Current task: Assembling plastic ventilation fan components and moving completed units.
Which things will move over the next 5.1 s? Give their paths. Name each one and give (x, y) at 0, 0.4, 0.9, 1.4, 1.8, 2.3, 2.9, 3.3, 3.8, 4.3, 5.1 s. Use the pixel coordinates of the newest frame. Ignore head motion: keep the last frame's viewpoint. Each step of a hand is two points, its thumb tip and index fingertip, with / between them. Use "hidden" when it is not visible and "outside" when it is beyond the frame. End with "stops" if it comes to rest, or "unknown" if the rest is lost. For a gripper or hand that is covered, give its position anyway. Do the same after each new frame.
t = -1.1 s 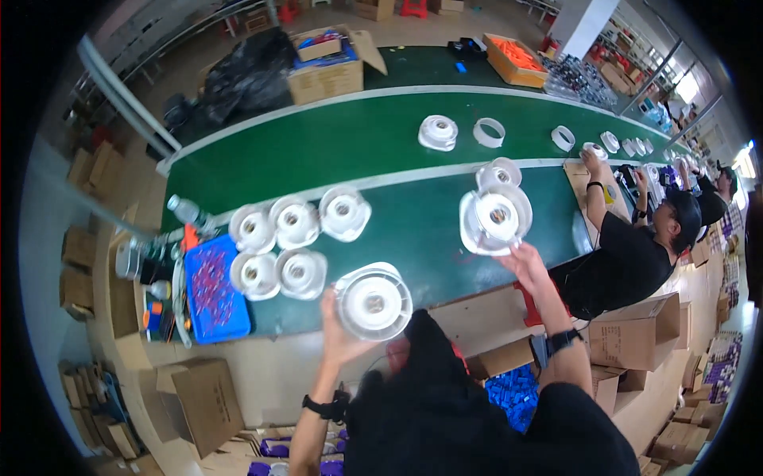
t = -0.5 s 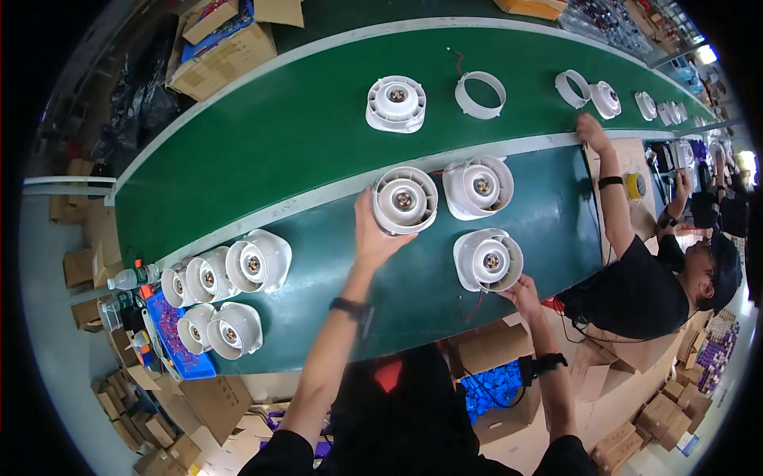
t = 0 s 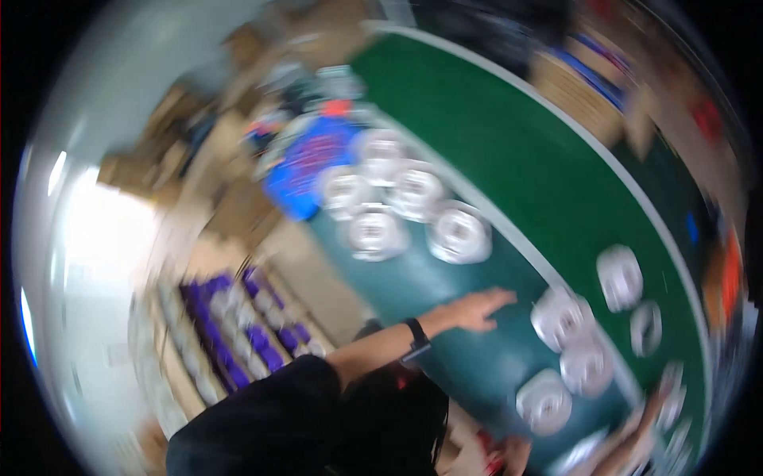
white plastic fan unit: hidden (171, 318) (171, 318) (166, 318) (166, 320) (169, 320) (211, 263) (490, 266) (574, 326) (587, 321) hidden
white plastic fan unit with tilted ring: hidden (171, 288) (171, 288) (171, 288) (174, 285) (186, 271) (323, 221) (520, 354) (594, 413) (639, 362) hidden
left hand: (496, 323)/(515, 297) (324, 297)/(320, 285) (201, 327)/(192, 337) (191, 307)/(176, 329) (191, 307)/(175, 329) (195, 313)/(179, 330) (239, 287)/(200, 274) (457, 299)/(473, 227) (535, 335)/(568, 300) (546, 326)/(575, 297) (505, 262)/(513, 252)
right hand: (511, 427)/(509, 431) (468, 286)/(467, 292) (259, 273)/(262, 273) (186, 288)/(177, 286) (188, 288)/(184, 282) (202, 267)/(199, 263) (350, 253)/(351, 240) (496, 376)/(505, 377) (572, 418)/(575, 421) (621, 378)/(630, 374) (536, 284)/(530, 292)

